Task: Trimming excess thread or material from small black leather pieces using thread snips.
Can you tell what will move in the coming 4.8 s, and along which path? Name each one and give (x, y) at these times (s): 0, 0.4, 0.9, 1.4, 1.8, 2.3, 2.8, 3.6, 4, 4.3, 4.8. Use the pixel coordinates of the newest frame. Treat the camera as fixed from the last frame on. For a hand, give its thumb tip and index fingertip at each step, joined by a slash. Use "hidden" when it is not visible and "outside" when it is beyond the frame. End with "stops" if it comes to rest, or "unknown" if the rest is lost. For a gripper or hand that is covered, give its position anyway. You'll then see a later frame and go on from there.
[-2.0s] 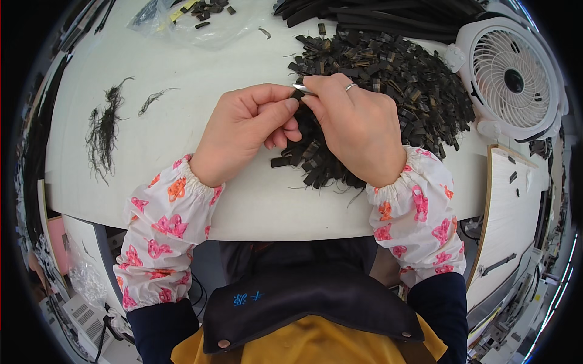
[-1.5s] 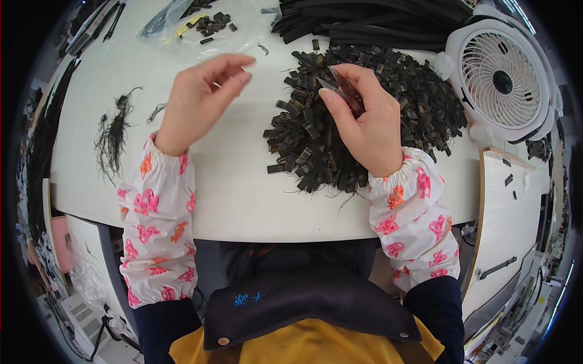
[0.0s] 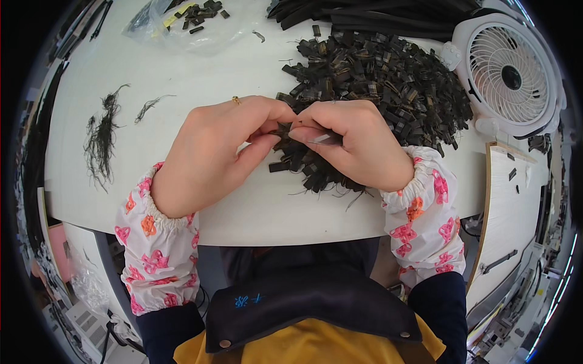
red-handled thread snips: (326, 137) (357, 113) (335, 134) (340, 118) (348, 96) (310, 93) (303, 94) (341, 95) (317, 93) (310, 87) (353, 82)
small black leather piece: (283, 130) (274, 107) (271, 109) (272, 79) (276, 82) (281, 86) (286, 92) (300, 98) (283, 81) (291, 88) hidden
left hand: (265, 134)/(277, 118) (252, 114)/(254, 105) (252, 117)/(253, 110) (267, 85)/(267, 85) (268, 84)/(269, 89) (273, 89)/(274, 94) (278, 94)/(279, 100) (291, 110)/(304, 108) (275, 87)/(291, 88) (283, 97)/(293, 95) (235, 77)/(247, 55)
right hand: (304, 138)/(301, 126) (321, 104)/(323, 87) (317, 120)/(308, 110) (321, 105)/(311, 85) (320, 90)/(327, 62) (314, 102)/(306, 64) (313, 105)/(303, 73) (309, 109)/(318, 79) (309, 101)/(311, 69) (310, 100)/(311, 77) (326, 85)/(339, 60)

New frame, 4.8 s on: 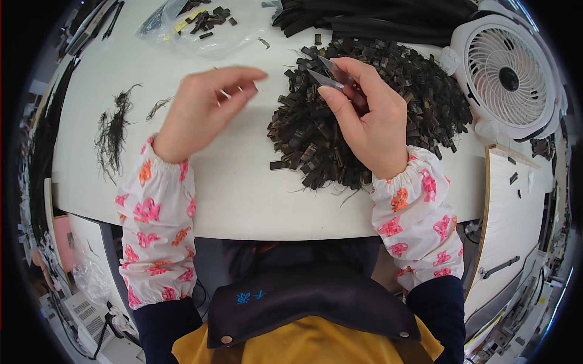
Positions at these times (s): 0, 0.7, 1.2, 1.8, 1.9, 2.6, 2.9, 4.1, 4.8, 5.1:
red-handled thread snips: (347, 87) (333, 111) (308, 136) (323, 127) (318, 132) (323, 131) (346, 115) (339, 100) (304, 100) (335, 114)
small black leather piece: hidden (283, 124) (279, 126) (275, 129) (278, 125) (294, 125) (255, 103) (277, 89) (285, 98) (294, 115)
left hand: (238, 84)/(249, 62) (259, 127)/(272, 116) (272, 142)/(286, 125) (257, 130)/(274, 122) (260, 130)/(275, 123) (278, 132)/(291, 114) (252, 108)/(250, 106) (269, 92)/(275, 91) (278, 100)/(281, 105) (284, 117)/(289, 121)
right hand: (321, 90)/(334, 67) (298, 116)/(315, 95) (300, 136)/(287, 110) (318, 133)/(314, 121) (311, 137)/(307, 125) (309, 137)/(308, 127) (325, 125)/(321, 112) (303, 110)/(312, 75) (307, 107)/(305, 81) (311, 122)/(300, 91)

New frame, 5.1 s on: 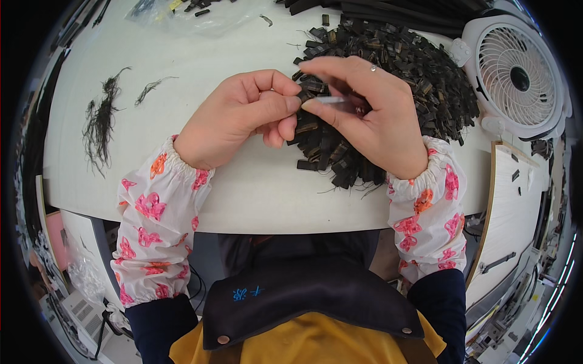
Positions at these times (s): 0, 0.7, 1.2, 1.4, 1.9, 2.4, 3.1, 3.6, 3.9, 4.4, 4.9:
red-handled thread snips: (349, 98) (331, 81) (311, 74) (358, 63) (352, 85) (335, 112) (329, 122) (360, 85) (337, 110) (311, 128) (322, 81)
small black leather piece: (302, 96) (289, 71) (294, 81) (276, 55) hidden hidden hidden hidden hidden hidden hidden
small black leather piece: hidden hidden hidden (277, 121) (281, 124) (280, 117) (294, 109) (275, 101) (282, 105) (281, 66) (284, 72)
left hand: (292, 99)/(297, 103) (278, 78)/(299, 75) (289, 84)/(302, 87) (265, 61)/(275, 55) (276, 126)/(280, 110) (270, 138)/(279, 82) (279, 115)/(286, 110) (266, 111)/(272, 94) (268, 113)/(271, 100) (271, 70)/(279, 68) (276, 75)/(280, 80)
right hand: (321, 105)/(312, 71) (315, 88)/(323, 61) (314, 89)/(319, 69) (330, 68)/(344, 50) (308, 95)/(335, 69) (305, 117)/(299, 79) (310, 123)/(307, 111) (327, 84)/(335, 63) (312, 111)/(312, 97) (303, 122)/(301, 110) (314, 87)/(318, 56)

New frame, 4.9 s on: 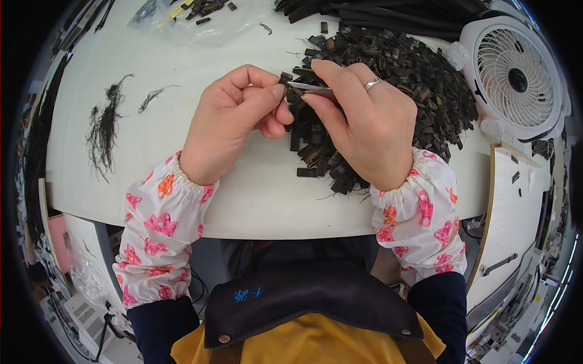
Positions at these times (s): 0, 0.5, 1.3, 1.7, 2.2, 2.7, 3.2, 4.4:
red-handled thread snips: (322, 90) (307, 89) (349, 88) (311, 93) (346, 79) (322, 124) (320, 136) (347, 130)
small black leather piece: (284, 81) (296, 92) (294, 91) (294, 87) (240, 29) hidden hidden hidden
small black leather piece: hidden hidden hidden hidden hidden (289, 105) (279, 138) (283, 121)
left hand: (276, 84)/(281, 89) (285, 94)/(288, 98) (289, 102)/(302, 106) (285, 94)/(293, 100) (232, 38)/(240, 32) (273, 108)/(284, 94) (278, 131)/(286, 91) (264, 131)/(261, 122)
right hand: (314, 96)/(318, 65) (326, 106)/(318, 79) (308, 102)/(328, 73) (310, 101)/(309, 73) (323, 80)/(336, 59) (308, 129)/(311, 113) (306, 141)/(295, 118) (317, 129)/(313, 115)

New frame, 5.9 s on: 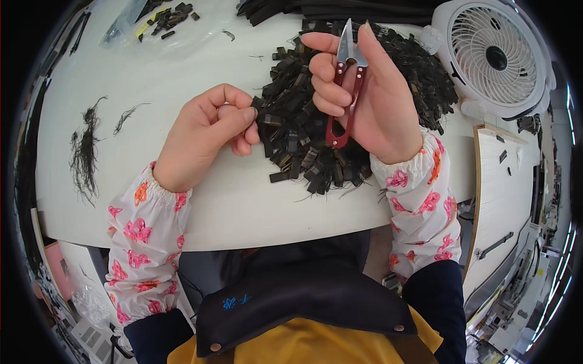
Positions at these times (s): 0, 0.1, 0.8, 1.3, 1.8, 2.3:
red-handled thread snips: (347, 77) (346, 76) (343, 80) (346, 79) (340, 79) (303, 114)
small black leather piece: (257, 105) (257, 103) (263, 104) (263, 102) (262, 101) (267, 118)
left hand: (250, 105)/(249, 108) (250, 106)/(249, 109) (252, 107)/(250, 109) (254, 104)/(254, 105) (252, 103)/(251, 107) (261, 117)/(273, 117)
right hand: (368, 26)/(310, 43) (370, 23)/(310, 39) (377, 25)/(305, 40) (377, 24)/(294, 39) (348, 34)/(288, 44) (282, 120)/(275, 103)

